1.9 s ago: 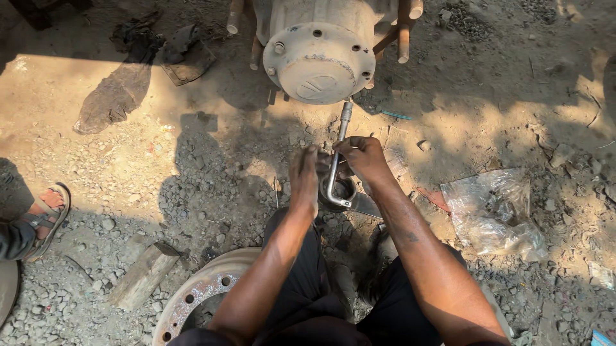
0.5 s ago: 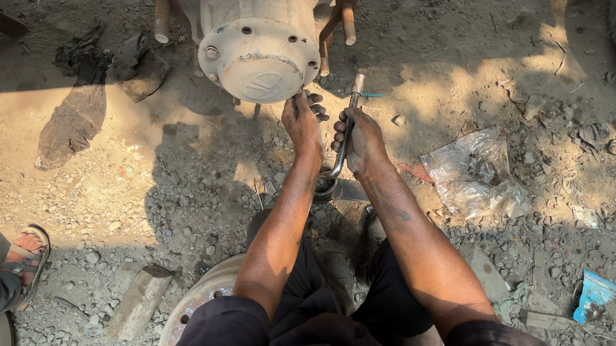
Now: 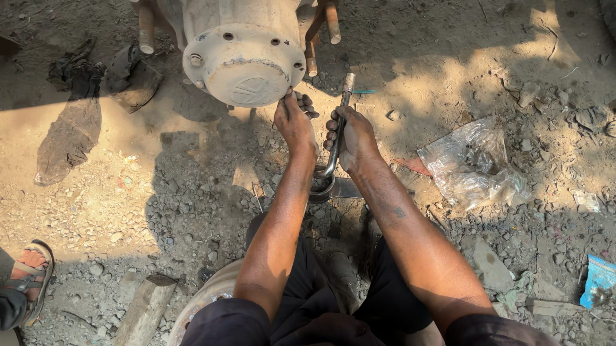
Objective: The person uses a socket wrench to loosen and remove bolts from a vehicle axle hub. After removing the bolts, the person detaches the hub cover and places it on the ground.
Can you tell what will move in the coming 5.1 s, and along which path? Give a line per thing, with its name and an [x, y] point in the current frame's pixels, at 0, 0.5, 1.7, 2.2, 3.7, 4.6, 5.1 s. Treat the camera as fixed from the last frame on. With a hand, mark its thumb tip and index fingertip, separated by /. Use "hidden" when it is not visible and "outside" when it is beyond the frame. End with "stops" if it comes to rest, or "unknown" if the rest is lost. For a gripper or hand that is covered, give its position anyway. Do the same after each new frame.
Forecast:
L-shaped socket wrench: [340, 130] [340, 129] [362, 131] [376, 135] [241, 112] [217, 100] [220, 122]
left hand: [289, 91]/[302, 94] [295, 93]/[280, 90] [428, 166]/[427, 171] [430, 159]/[432, 164] [234, 187]/[215, 168] [202, 148]/[208, 150] [218, 168]/[218, 175]
right hand: [342, 107]/[336, 115] [344, 108]/[336, 114] [362, 123]/[347, 137] [376, 124]/[362, 135] [232, 73]/[229, 82] [231, 81]/[233, 81] [228, 108]/[231, 109]

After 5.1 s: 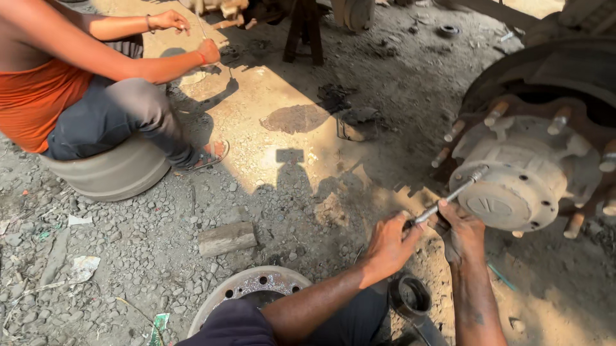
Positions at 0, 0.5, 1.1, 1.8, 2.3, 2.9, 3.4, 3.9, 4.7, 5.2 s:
L-shaped socket wrench: [439, 205] [450, 207] [450, 207] [446, 205] [439, 206] [441, 207] [435, 214] [463, 248] [612, 335] [571, 321]
left hand: [421, 228]/[407, 229] [413, 217]/[415, 231] [430, 239]/[420, 241] [439, 244]/[425, 241] [393, 217]/[402, 228] [399, 224]/[410, 244] [406, 207]/[401, 207] [423, 181]/[417, 187] [379, 261]/[391, 257] [423, 288]/[428, 285]
right hand: [446, 202]/[441, 203] [451, 212]/[442, 208] [453, 214]/[441, 214] [443, 213]/[432, 207] [445, 210]/[431, 207] [437, 207]/[424, 206] [436, 211]/[428, 211] [464, 234]/[459, 237] [612, 338]/[581, 334] [599, 322]/[534, 309]

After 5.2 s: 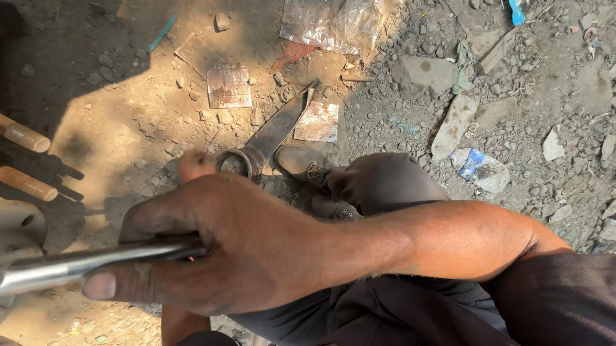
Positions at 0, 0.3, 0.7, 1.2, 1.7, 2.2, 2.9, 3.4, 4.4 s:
L-shaped socket wrench: [144, 253] [149, 236] [149, 206] [110, 230] [115, 286] [60, 330] [58, 334] [55, 339] outside
left hand: [212, 158]/[205, 148] [303, 65]/[300, 57] [301, 29]/[302, 29] [244, 116]/[240, 107] [171, 278]/[184, 256] outside outside outside outside
right hand: [101, 294]/[154, 296] [106, 266]/[150, 278] [107, 228]/[147, 243] [79, 242]/[107, 241] [70, 290]/[101, 298] [22, 288]/[43, 306] [56, 336]/[65, 328] [62, 345]/[72, 338] outside/[72, 342]

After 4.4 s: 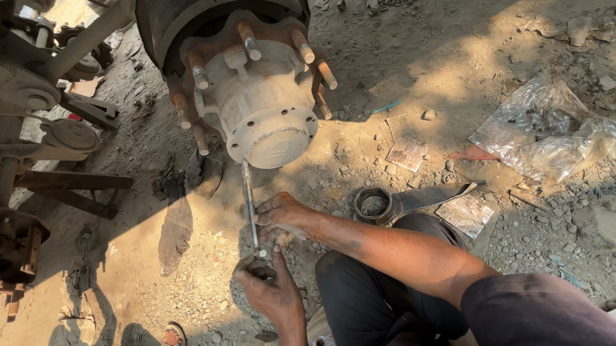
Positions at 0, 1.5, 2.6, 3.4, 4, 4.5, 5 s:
L-shaped socket wrench: [251, 211] [260, 208] [264, 204] [267, 206] [265, 204] [271, 205] [289, 204]
left hand: [270, 254]/[260, 262] [278, 246]/[282, 244] [275, 259]/[290, 241] [273, 252]/[285, 242] [271, 256]/[290, 245] [275, 245]/[286, 235] [244, 154]/[249, 163]
right hand: [255, 219]/[255, 219] [254, 212]/[256, 216] [259, 204]/[261, 206] [262, 203]/[265, 203] [262, 203]/[263, 204] [264, 201]/[267, 207] [282, 193]/[290, 194]

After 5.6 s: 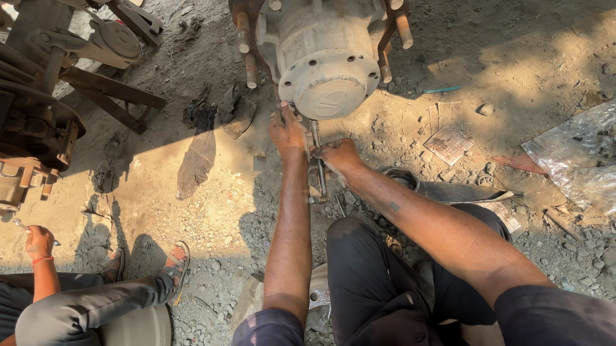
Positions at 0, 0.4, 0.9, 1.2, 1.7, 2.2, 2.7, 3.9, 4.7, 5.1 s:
L-shaped socket wrench: [319, 161] [319, 160] [315, 164] [315, 162] [318, 166] [293, 163] [354, 135] [351, 164] [373, 136] [358, 139]
axle hub with cover and studs: [323, 59] [323, 59] [323, 59] [323, 59] [323, 59] [323, 59] [323, 59] [323, 59] [318, 52] [314, 50]
left hand: [283, 101]/[291, 111] [281, 104]/[293, 115] [284, 99]/[291, 110] [282, 109]/[285, 106] [276, 136]/[281, 133] [357, 165]/[358, 167] [543, 169]/[540, 171] [335, 190]/[343, 183] [243, 65]/[255, 70] [236, 61]/[247, 73]
right hand: [311, 147]/[316, 153] [314, 148]/[318, 151] [310, 153]/[319, 149] [310, 150]/[320, 148] [312, 150]/[312, 155] [292, 170]/[295, 169] [349, 138]/[347, 130] [340, 148]/[339, 153] [375, 117]/[369, 121] [363, 124]/[349, 123]

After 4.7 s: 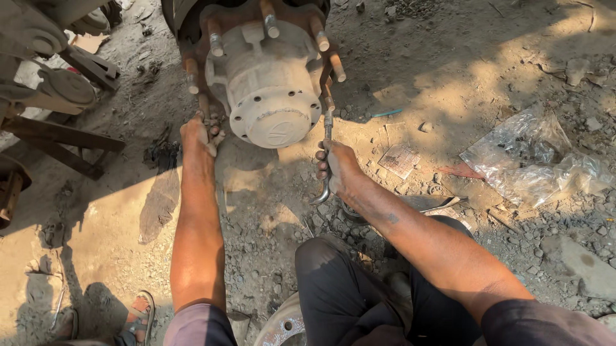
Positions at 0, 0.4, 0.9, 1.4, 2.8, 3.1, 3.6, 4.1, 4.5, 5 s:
L-shaped socket wrench: [326, 159] [313, 162] [325, 163] [303, 173] [285, 149] [284, 147] [273, 149] stops
left hand: [199, 104]/[211, 108] [192, 101]/[204, 111] [211, 41]/[205, 54] [310, 31]/[310, 29] [299, 208]/[285, 193] [295, 202]/[282, 194] [297, 218]/[290, 194] [279, 200]/[293, 198] [300, 208]/[265, 197] [286, 212]/[305, 194]
right hand: [326, 142]/[321, 146] [316, 149]/[304, 149] [327, 149]/[319, 153] [298, 157]/[294, 166] [291, 128]/[280, 136] [290, 124]/[272, 131] [279, 150]/[276, 157] [283, 145]/[269, 151] [282, 148]/[281, 153] [281, 151]/[273, 155]

